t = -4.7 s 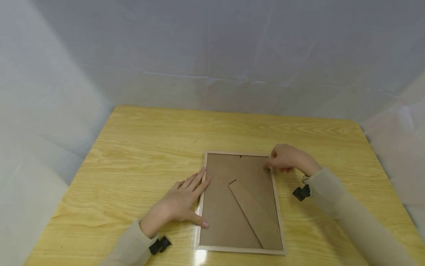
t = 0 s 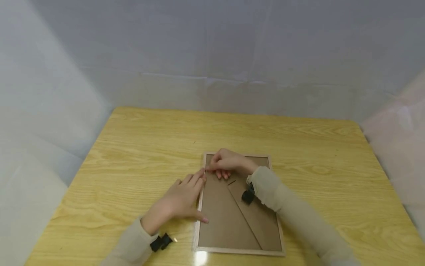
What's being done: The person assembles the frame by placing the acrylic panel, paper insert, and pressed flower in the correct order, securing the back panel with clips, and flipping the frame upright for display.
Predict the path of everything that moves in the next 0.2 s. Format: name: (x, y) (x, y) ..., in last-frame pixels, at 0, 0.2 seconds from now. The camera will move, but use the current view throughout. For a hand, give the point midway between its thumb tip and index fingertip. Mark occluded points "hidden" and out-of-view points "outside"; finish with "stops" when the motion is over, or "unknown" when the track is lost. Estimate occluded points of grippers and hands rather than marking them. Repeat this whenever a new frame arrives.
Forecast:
left hand: (203, 193) (201, 178)

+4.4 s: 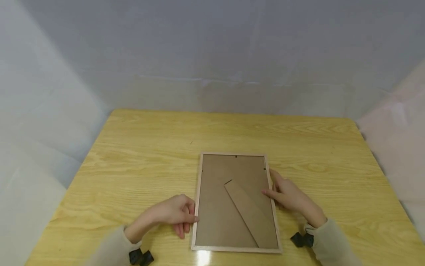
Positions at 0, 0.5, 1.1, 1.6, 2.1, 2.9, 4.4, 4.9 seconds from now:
left hand: (190, 218) (191, 221) (191, 222) (192, 222) (191, 221) (194, 223) stops

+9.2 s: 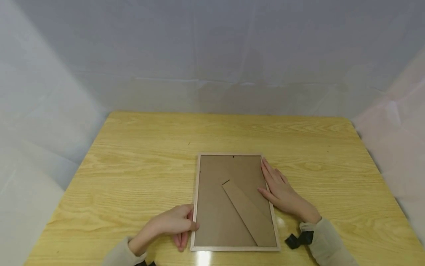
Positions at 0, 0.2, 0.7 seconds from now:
left hand: (192, 224) (192, 224) (192, 211)

